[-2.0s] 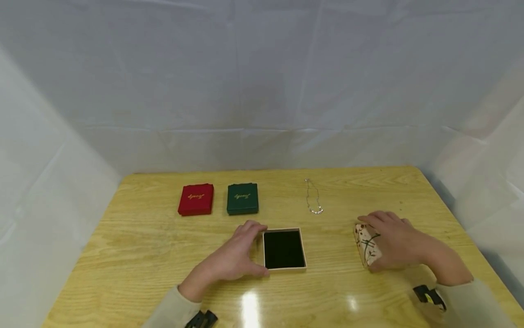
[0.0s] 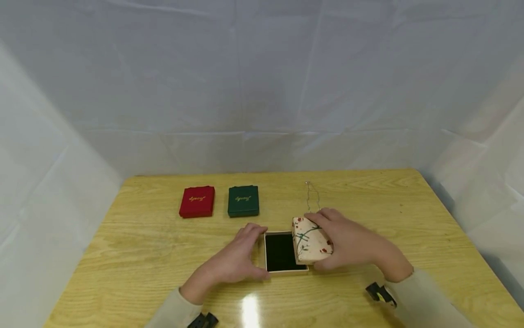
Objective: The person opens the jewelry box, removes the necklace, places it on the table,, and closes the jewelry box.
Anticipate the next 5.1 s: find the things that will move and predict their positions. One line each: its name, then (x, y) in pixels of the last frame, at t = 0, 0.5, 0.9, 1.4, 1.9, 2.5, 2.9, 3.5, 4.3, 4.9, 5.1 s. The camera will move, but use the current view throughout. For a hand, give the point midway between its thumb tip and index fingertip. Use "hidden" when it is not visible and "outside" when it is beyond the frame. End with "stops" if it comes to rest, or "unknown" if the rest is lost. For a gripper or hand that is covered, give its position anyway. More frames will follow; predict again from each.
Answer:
cream floral box lid: (314, 240) (292, 241) (284, 244) (283, 246) (283, 248) (283, 248) (283, 249) (284, 250) (283, 251) (286, 244) (290, 238)
right hand: (301, 236) (280, 238) (273, 241) (271, 244) (271, 244) (274, 245) (274, 246) (285, 248) (284, 248) (288, 242) (291, 236)

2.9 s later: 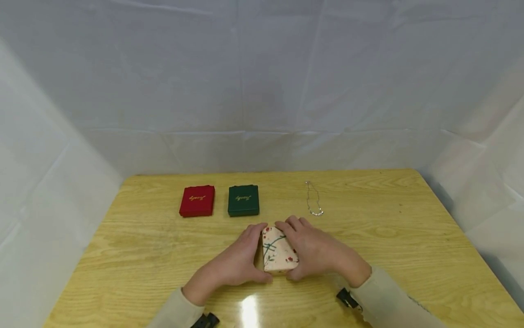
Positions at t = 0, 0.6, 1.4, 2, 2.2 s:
cream floral box lid: (282, 248) (283, 249) (283, 250) (286, 244) (290, 238)
right hand: (273, 246) (284, 248) (283, 247) (288, 242) (290, 235)

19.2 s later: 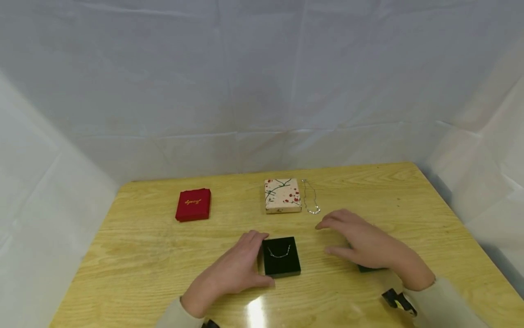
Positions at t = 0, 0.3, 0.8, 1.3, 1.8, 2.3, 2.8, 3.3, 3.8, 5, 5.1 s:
black foam insert: (282, 255) (282, 255) (282, 255) (282, 255) (282, 255) (282, 255) (281, 258) (281, 257) (281, 254) (281, 245) (280, 245)
thin silver necklace: (279, 256) (279, 256) (279, 256) (279, 256) (279, 256) (279, 256) (280, 258) (280, 259) (280, 254) (282, 245) (281, 245)
left hand: (265, 254) (265, 253) (265, 254) (266, 255) (266, 255) (265, 255) (265, 255) (265, 255) (265, 256) (264, 240) (264, 240)
right hand: (312, 237) (291, 242) (284, 246) (283, 244) (286, 244) (286, 242) (286, 247) (282, 247) (284, 239) (285, 225) (284, 226)

